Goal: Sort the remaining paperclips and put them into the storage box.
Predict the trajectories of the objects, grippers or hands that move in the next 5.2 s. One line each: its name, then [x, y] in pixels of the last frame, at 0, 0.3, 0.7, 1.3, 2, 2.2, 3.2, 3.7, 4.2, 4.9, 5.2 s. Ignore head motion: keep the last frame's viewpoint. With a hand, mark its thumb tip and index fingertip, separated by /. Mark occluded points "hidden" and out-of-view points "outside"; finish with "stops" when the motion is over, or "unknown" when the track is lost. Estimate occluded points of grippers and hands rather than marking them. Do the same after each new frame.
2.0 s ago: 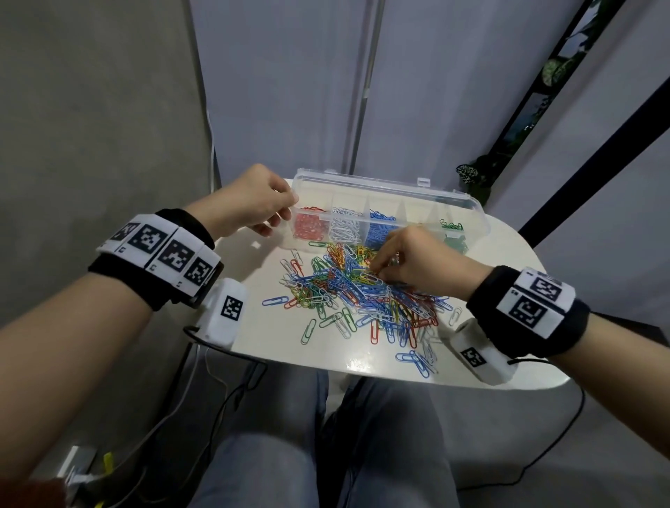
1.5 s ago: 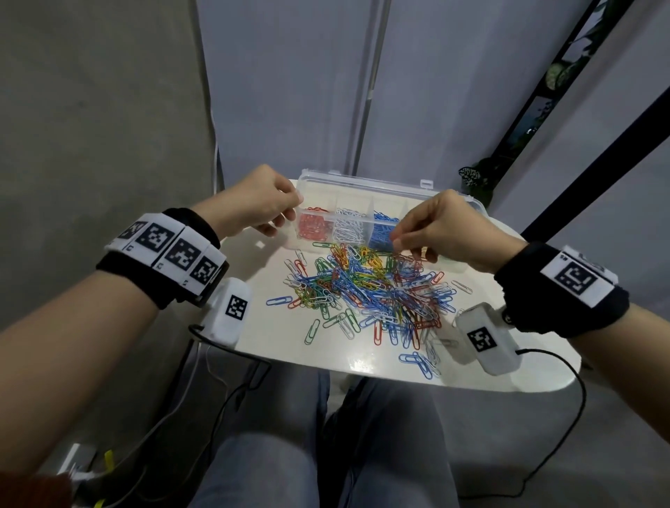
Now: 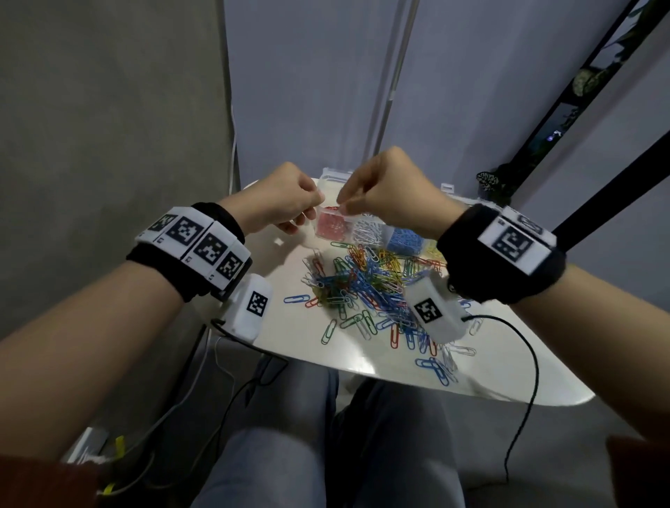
white paperclip: hidden hidden hidden [359, 259] [371, 229] [372, 227] hidden hidden hidden hidden hidden
red paperclip: hidden hidden hidden hidden hidden hidden hidden [450, 323] [450, 323] [457, 319] [471, 317]
left hand: [323, 193]/[320, 209] [321, 195]/[320, 209] [323, 193]/[321, 207] [323, 193]/[322, 207] [323, 192]/[322, 207] [322, 193]/[321, 208] [324, 185]/[308, 161] [432, 274]/[440, 256] [424, 265]/[430, 274] [446, 296]/[456, 305] [447, 301]/[447, 294]
right hand: [344, 208]/[342, 202] [357, 276]/[336, 268] [364, 268]/[366, 262] [366, 256]/[363, 258] [376, 235]/[380, 231] [377, 233]/[380, 230] [494, 243]/[504, 222] [480, 236]/[480, 242] [481, 234]/[495, 258] [484, 229]/[494, 250] [483, 232]/[495, 252]

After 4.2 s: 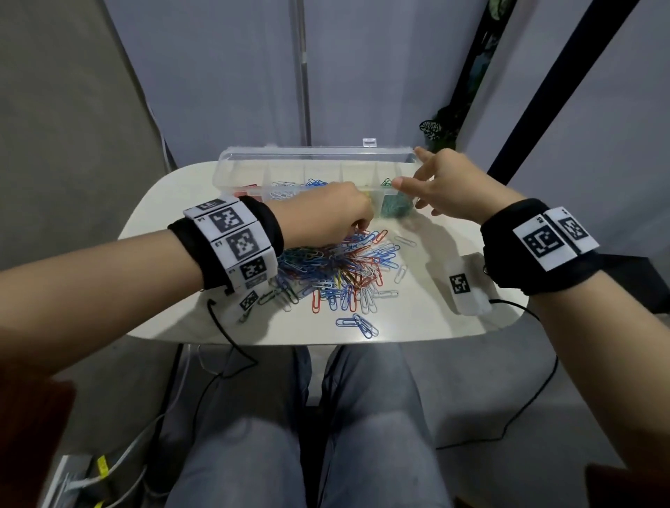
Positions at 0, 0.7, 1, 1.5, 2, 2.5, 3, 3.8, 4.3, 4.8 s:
red paperclip: [378, 277] [382, 271] [393, 266] [393, 266] [395, 267] [393, 235] [322, 185] [279, 192] [237, 165] hidden
left hand: [345, 225]/[355, 233] [367, 251]/[380, 258] [370, 256]/[370, 249] [383, 230]/[384, 229] [392, 257]/[404, 259] [392, 236]/[385, 235] [327, 182]/[319, 191] [270, 200]/[272, 192] [225, 170]/[227, 164] [283, 197]/[293, 183]

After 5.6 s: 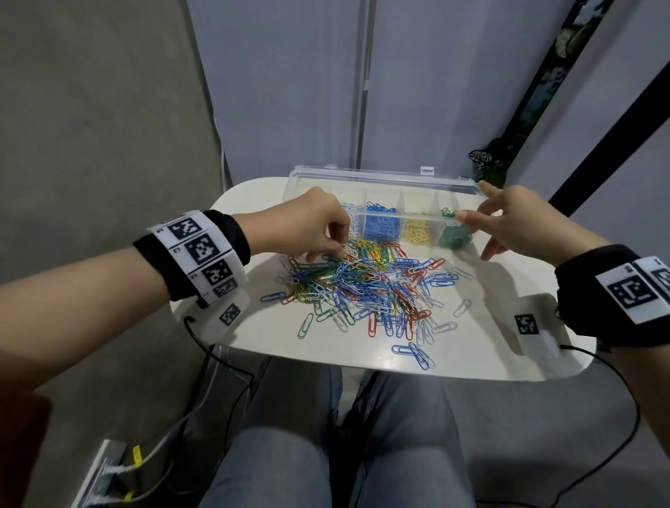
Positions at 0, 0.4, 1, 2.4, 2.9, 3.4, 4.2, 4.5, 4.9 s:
white paperclip: [347, 255] [356, 223] hidden hidden hidden hidden hidden hidden hidden
white paperclip: hidden hidden hidden [359, 241] [343, 196] hidden hidden hidden hidden
left hand: [345, 253]/[339, 251] [354, 223]/[348, 228] [361, 212]/[364, 200] [356, 238]/[353, 243] [341, 182]/[338, 193] [428, 252]/[430, 244] [413, 272]/[416, 268] [422, 309]/[426, 299] [419, 309]/[418, 301]

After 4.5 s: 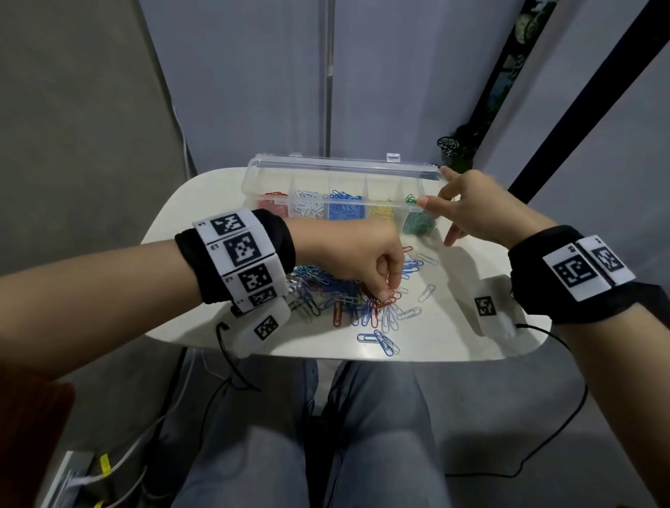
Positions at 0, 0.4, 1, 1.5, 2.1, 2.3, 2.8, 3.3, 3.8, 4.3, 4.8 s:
clear plastic storage box: [345, 195] [345, 195] [345, 195] [345, 195] [345, 195] [345, 195] [331, 193] [299, 197] [308, 190] [290, 187] [290, 187]
red paperclip: [388, 301] [391, 292] [377, 232] hidden hidden hidden hidden hidden hidden hidden hidden
red paperclip: hidden hidden hidden hidden [366, 265] [368, 236] [349, 214] [323, 217] [323, 209] [310, 211] [287, 228]
blue paperclip: hidden hidden hidden hidden hidden hidden hidden [326, 220] [325, 214] [304, 210] [291, 222]
left hand: [387, 297]/[391, 286] [384, 296]/[384, 288] [377, 244]/[374, 243] [379, 277]/[379, 262] [364, 255]/[362, 260] [361, 242]/[359, 242] [337, 226]/[333, 231] [316, 227]/[312, 230] [312, 216]/[310, 219] [292, 204]/[289, 206] [281, 212]/[279, 216]
right hand: [417, 197]/[437, 222] [417, 197]/[437, 223] [416, 199]/[439, 220] [415, 200]/[436, 223] [415, 200]/[437, 221] [415, 200]/[435, 220] [408, 187]/[418, 180] [393, 214]/[392, 211] [383, 190]/[381, 174] [314, 216]/[314, 212] [287, 229]/[288, 231]

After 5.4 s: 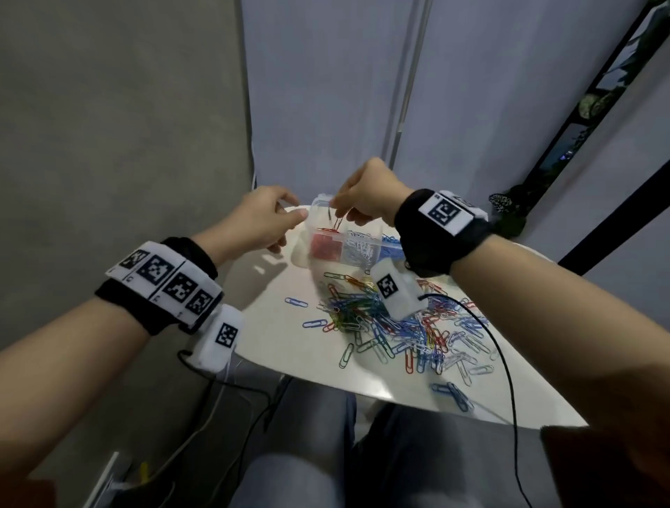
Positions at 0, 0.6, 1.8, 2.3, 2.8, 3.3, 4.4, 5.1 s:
clear plastic storage box: [396, 237] [396, 237] [412, 235] stops
green paperclip: hidden hidden [404, 285] [414, 227] hidden hidden hidden hidden
blue paperclip: hidden hidden hidden [422, 240] [421, 232] [437, 234] [398, 214] hidden
left hand: [307, 209]/[299, 208] [329, 215]/[326, 198] [330, 211]/[331, 201] [299, 252]/[275, 233] [300, 256]/[270, 216] [337, 206]/[330, 189] stops
right hand: [334, 205]/[341, 209] [500, 306]/[490, 296] [406, 282]/[401, 278] [424, 244]/[419, 245] [421, 231]/[417, 234] [436, 233]/[434, 239] [397, 213]/[397, 211] [400, 290]/[404, 288]

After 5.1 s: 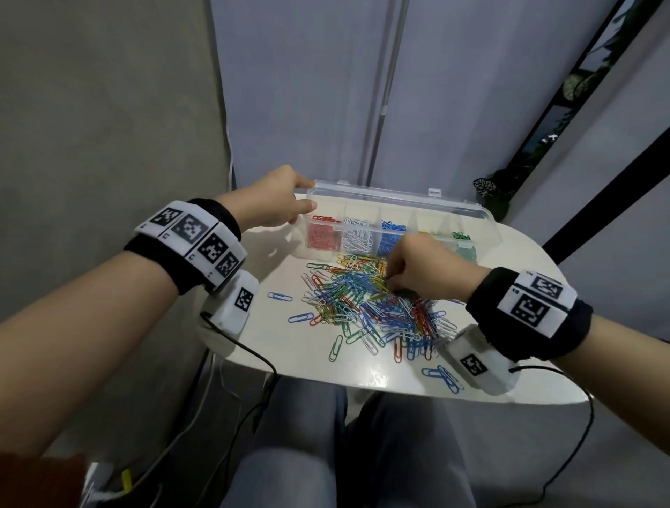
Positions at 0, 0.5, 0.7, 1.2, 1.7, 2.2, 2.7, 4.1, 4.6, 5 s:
blue paperclip: hidden [394, 257] [396, 248] [403, 244] [406, 238] [411, 201] hidden hidden hidden hidden
right hand: [387, 284]/[391, 282] [392, 259]/[400, 260] [396, 250]/[399, 254] [407, 252]/[405, 247] [408, 244]/[409, 237] [412, 200]/[414, 195] [413, 281]/[398, 266] [407, 263]/[414, 264] [417, 269]/[419, 265] [406, 280]/[408, 277]

